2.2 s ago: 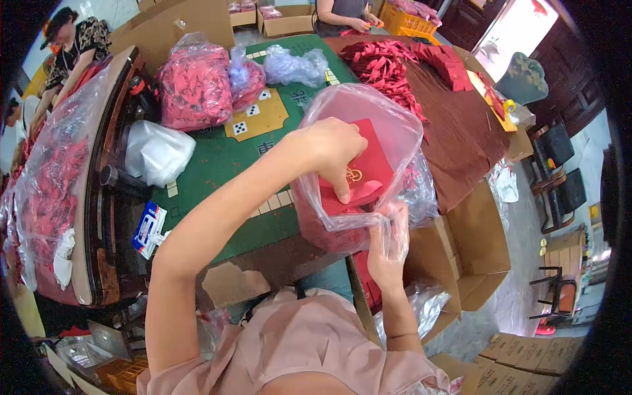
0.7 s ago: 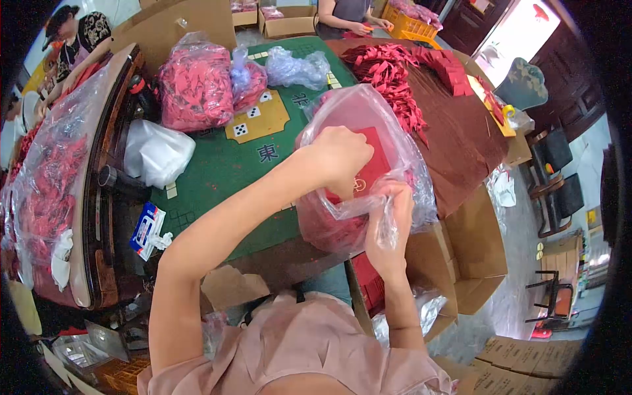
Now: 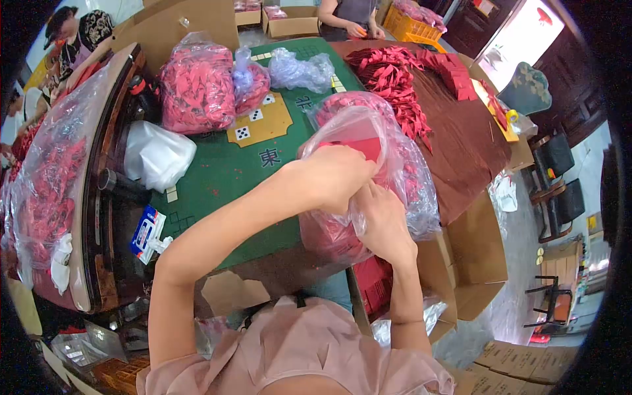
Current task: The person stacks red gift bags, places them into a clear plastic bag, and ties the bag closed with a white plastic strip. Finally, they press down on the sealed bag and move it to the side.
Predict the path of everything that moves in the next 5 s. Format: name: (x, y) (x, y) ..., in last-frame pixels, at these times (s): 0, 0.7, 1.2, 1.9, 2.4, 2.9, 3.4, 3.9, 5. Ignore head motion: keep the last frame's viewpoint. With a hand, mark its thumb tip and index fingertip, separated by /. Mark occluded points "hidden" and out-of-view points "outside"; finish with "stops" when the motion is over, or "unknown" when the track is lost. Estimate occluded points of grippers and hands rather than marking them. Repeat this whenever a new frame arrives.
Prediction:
clear plastic bag of red gift bags: (348, 193) (347, 183) (349, 195) (293, 195) (260, 201) (261, 201) (260, 202) (268, 199) (276, 200)
left hand: (338, 193)/(350, 181) (315, 171)/(342, 113) (381, 158)/(384, 157) (285, 123)/(290, 133) (255, 153)/(251, 144) (255, 149)/(258, 143) (260, 207)/(245, 159) (270, 169)/(269, 161) (283, 165)/(281, 159)
right hand: (361, 207)/(358, 186) (360, 209)/(353, 168) (360, 217)/(361, 197) (341, 192)/(328, 167) (291, 188)/(278, 170) (293, 189)/(283, 175) (297, 188)/(279, 175) (298, 194)/(285, 178) (293, 196)/(283, 176)

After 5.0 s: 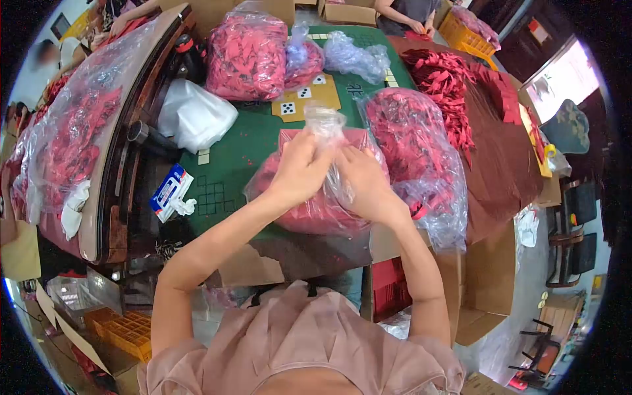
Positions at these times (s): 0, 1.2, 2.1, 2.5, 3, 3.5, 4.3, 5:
clear plastic bag of red gift bags: (318, 183) (329, 183) (324, 187) (318, 188) (306, 186) (302, 178) (305, 175) (314, 189)
left hand: (333, 149)/(332, 142) (319, 157)/(324, 141) (324, 161)/(327, 142) (334, 161)/(333, 144) (319, 143)/(317, 129) (321, 142)/(323, 135) (322, 142)/(325, 138) (313, 141)/(326, 145)
right hand: (336, 182)/(331, 160) (397, 172)/(393, 157) (375, 189)/(370, 160) (365, 174)/(360, 154) (345, 165)/(347, 149) (342, 172)/(337, 155) (335, 171)/(340, 152) (342, 168)/(350, 152)

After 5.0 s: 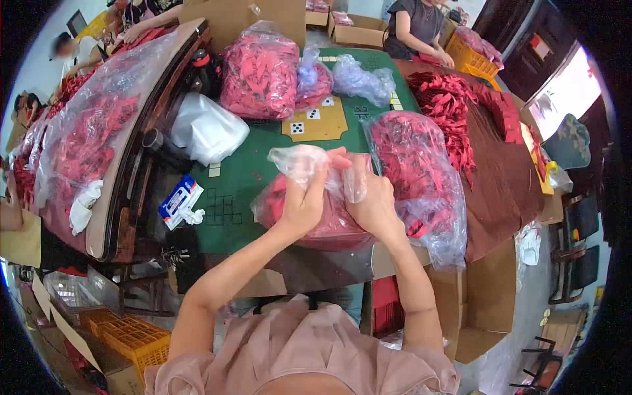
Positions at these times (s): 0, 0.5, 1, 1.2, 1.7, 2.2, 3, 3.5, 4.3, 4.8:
left hand: (322, 158)/(334, 163) (332, 158)/(330, 164) (360, 199)/(340, 149) (363, 204)/(348, 146) (363, 209)/(353, 156) (357, 183)/(364, 171) (357, 164)/(356, 167) (357, 163)/(358, 170) (359, 162)/(352, 171) (357, 167)/(352, 177)
right hand: (347, 185)/(355, 170) (350, 179)/(357, 162) (356, 175)/(351, 160) (358, 177)/(354, 157) (349, 200)/(361, 186) (340, 178)/(336, 164) (373, 170)/(371, 165) (344, 195)/(367, 170) (354, 185)/(369, 166) (372, 173)/(373, 166)

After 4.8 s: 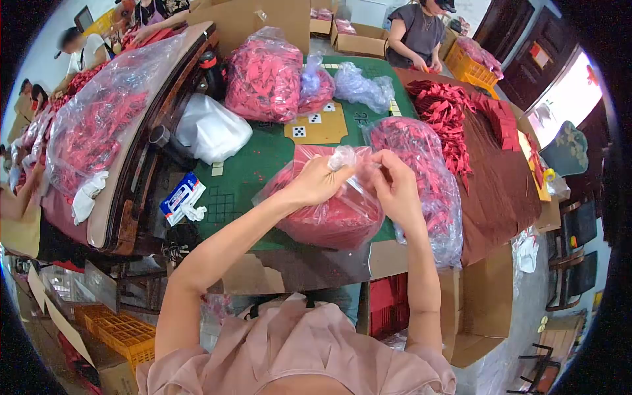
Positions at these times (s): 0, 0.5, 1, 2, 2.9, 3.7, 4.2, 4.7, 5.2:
left hand: (356, 165)/(351, 175) (351, 186)/(361, 167) (351, 190)/(349, 167) (339, 184)/(350, 166) (339, 180)/(350, 160) (341, 186)/(351, 170) (341, 183)/(348, 173) (334, 184)/(345, 175) (337, 185)/(350, 177)
right hand: (370, 170)/(371, 164) (351, 205)/(354, 196) (366, 182)/(356, 155) (357, 185)/(365, 177) (356, 185)/(364, 170) (366, 172)/(362, 168) (365, 166)/(365, 162) (367, 169)/(357, 159) (357, 154)/(359, 152)

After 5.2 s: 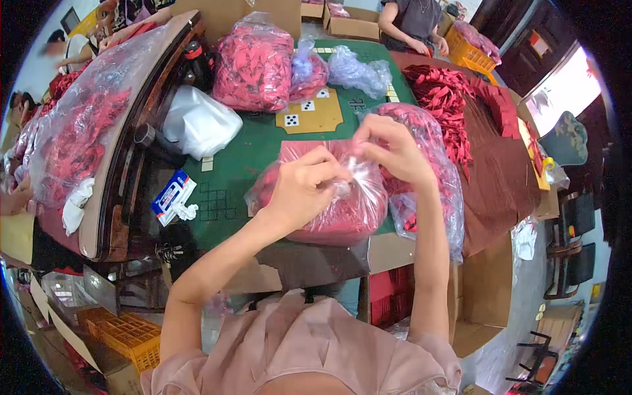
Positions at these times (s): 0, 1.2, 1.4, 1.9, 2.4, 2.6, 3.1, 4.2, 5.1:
clear plastic bag of red gift bags: (322, 195) (334, 199) (331, 194) (324, 189) (323, 187) (325, 182) (325, 191) (322, 200) (324, 201)
left hand: (333, 184)/(347, 175) (307, 180)/(326, 178) (301, 185)/(315, 180) (284, 187)/(301, 185) (279, 198)/(296, 189) (288, 192)/(299, 185) (294, 186)/(299, 184) (323, 192)/(330, 158) (328, 193)/(320, 183)
right hand: (355, 150)/(357, 146) (376, 185)/(379, 185) (373, 193)/(375, 195) (367, 203)/(378, 202) (365, 206)/(372, 203) (368, 203)/(377, 198) (377, 196)/(383, 192) (329, 188)/(324, 181) (361, 200)/(359, 189)

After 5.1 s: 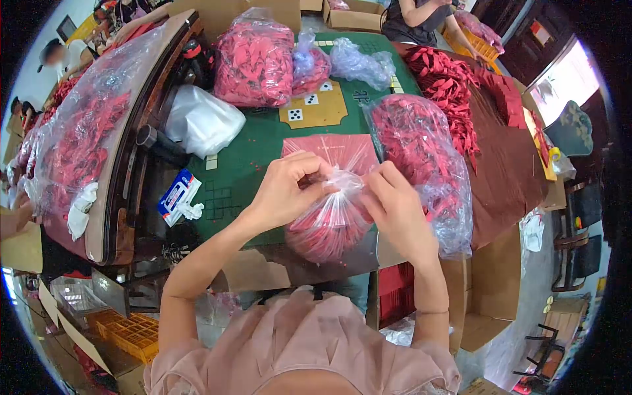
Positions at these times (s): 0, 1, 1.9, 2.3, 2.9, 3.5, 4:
clear plastic bag of red gift bags: (330, 197) (324, 182) (322, 187) (326, 178) (325, 179) (322, 177) (328, 186)
left hand: (334, 189)/(326, 179) (317, 189)/(322, 187) (304, 216)/(313, 215) (313, 187)/(308, 192) (308, 198)/(307, 206) (293, 200)/(303, 205) (327, 172)/(322, 181)
right hand: (369, 196)/(366, 184) (346, 188)/(373, 190) (357, 212)/(381, 211) (359, 195)/(384, 199) (359, 202)/(384, 203) (357, 196)/(381, 198) (360, 192)/(381, 196)

